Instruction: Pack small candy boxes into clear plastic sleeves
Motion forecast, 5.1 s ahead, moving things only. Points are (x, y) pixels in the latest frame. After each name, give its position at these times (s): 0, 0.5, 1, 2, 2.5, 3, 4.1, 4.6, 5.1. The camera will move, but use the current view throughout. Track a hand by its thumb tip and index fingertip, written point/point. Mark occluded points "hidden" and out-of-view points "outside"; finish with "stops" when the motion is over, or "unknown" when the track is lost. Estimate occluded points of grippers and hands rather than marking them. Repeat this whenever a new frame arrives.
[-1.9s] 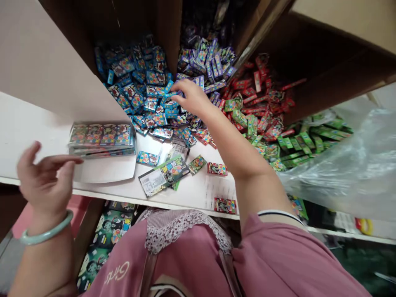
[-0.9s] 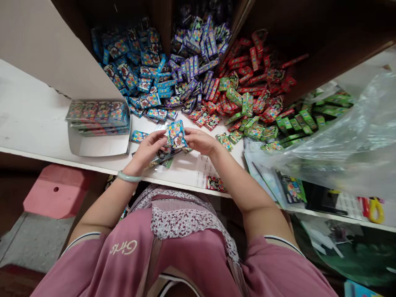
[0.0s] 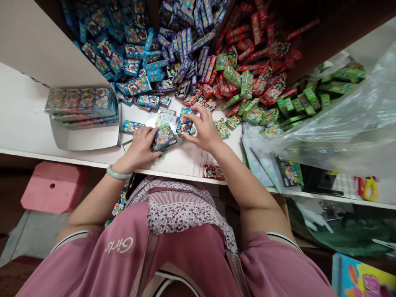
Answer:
clear plastic sleeve with printed card: (158, 140) (159, 144) (160, 146) (163, 141) (163, 151) (167, 149) (158, 156) stops
blue candy box: (187, 121) (181, 135) (181, 142) (165, 116) (164, 127) (171, 128) (164, 138) stops
left hand: (160, 152)/(160, 128) (159, 159)/(160, 132) (159, 160)/(161, 134) (158, 135)/(148, 112) (161, 145)/(158, 124) (161, 145)/(157, 126) (161, 137)/(156, 139) (164, 139)/(157, 141) (161, 138)/(156, 140)
right hand: (182, 135)/(180, 117) (183, 148)/(176, 131) (185, 153)/(176, 138) (171, 124)/(159, 113) (171, 132)/(160, 128) (181, 135)/(181, 127) (169, 138)/(176, 140) (174, 140)/(174, 141) (173, 142)/(171, 142)

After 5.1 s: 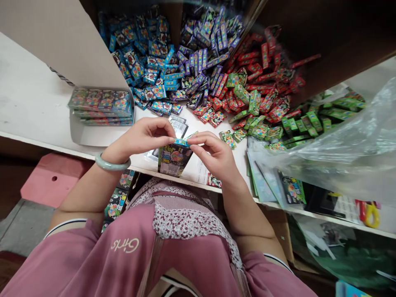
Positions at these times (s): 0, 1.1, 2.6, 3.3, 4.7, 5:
clear plastic sleeve with printed card: (174, 159) (172, 159) (173, 154) (179, 150) stops
blue candy box: (180, 143) (180, 144) (179, 135) (185, 129) hidden (181, 130)
left hand: (177, 141)/(171, 143) (173, 143)/(174, 142) (170, 140)/(171, 135) (173, 133)/(178, 128) (181, 133)/(175, 129) (181, 142)/(173, 123)
right hand: (188, 146)/(185, 146) (187, 150)/(186, 150) (189, 141)/(184, 139) (219, 156)/(215, 154) (176, 127)/(182, 127) (178, 133)/(181, 131)

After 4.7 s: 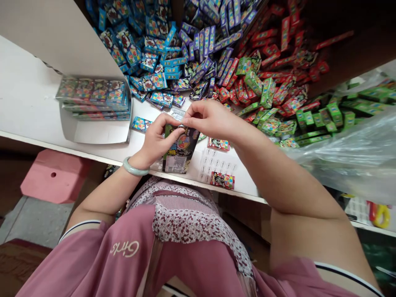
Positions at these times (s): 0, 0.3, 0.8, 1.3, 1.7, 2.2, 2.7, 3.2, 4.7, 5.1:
clear plastic sleeve with printed card: (179, 150) (181, 151) (71, 70) (90, 85) stops
blue candy box: hidden (183, 127) (86, 71) hidden hidden hidden hidden hidden hidden hidden
clear plastic sleeve with printed card: hidden hidden (168, 140) (168, 137) (173, 139) (173, 142) (167, 127) (171, 148) (174, 175) (177, 177)
left hand: (184, 130)/(177, 126) (183, 141)/(174, 118) (75, 90)/(64, 64) (155, 137)/(155, 121) (169, 153)/(166, 128) (167, 139)/(168, 125) (157, 126)/(152, 116) (163, 132)/(159, 121) (167, 157)/(165, 156) (171, 159)/(171, 154)
right hand: (178, 123)/(184, 123) (180, 130)/(184, 128) (190, 133)/(191, 133) (173, 129)/(176, 114) (176, 123)/(177, 118) (178, 124)/(185, 125) (170, 141)/(168, 127) (178, 157)/(183, 148) (183, 160)/(187, 159) (190, 158)/(189, 158)

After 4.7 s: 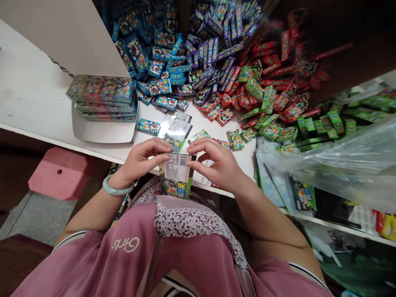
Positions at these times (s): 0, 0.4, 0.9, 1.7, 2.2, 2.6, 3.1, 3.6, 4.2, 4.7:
clear plastic sleeve with printed card: (176, 175) (179, 176) (178, 173) (184, 174) (181, 171) (180, 172) (155, 138) (167, 148) (174, 146) (178, 149)
green candy box: (199, 137) (199, 137) (199, 137) (199, 137) (199, 137) (199, 137) (199, 137) (208, 131) (225, 154) (204, 147)
left hand: (171, 156)/(169, 155) (175, 158)/(174, 154) (176, 153)/(175, 151) (184, 152)/(180, 151) (184, 149)/(179, 149) (183, 153)/(180, 145) (135, 131)/(128, 120) (157, 150)/(151, 132) (180, 164)/(186, 133) (184, 169)/(188, 137)
right hand: (186, 159)/(189, 159) (192, 158)/(192, 158) (232, 151)/(229, 150) (208, 154)/(213, 155) (181, 146)/(186, 143) (177, 151)/(180, 147) (212, 139)/(209, 134) (203, 141)/(205, 118) (228, 173)/(216, 128) (202, 163)/(200, 128)

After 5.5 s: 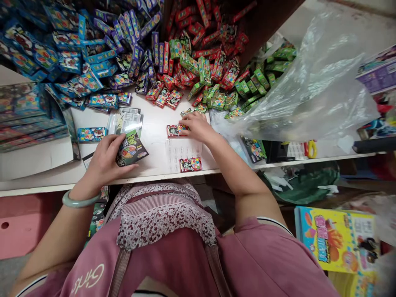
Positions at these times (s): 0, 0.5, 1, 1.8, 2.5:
red candy box: (178, 130) (158, 119) (158, 114) (151, 136) (145, 140)
left hand: (137, 165)/(126, 136) (137, 163)/(125, 133) (134, 159)/(121, 128) (138, 163)/(127, 130) (139, 161)/(129, 132)
right hand: (180, 131)/(178, 125) (165, 116)/(158, 111) (153, 131)/(153, 109) (154, 155)/(146, 132) (147, 141)/(139, 132)

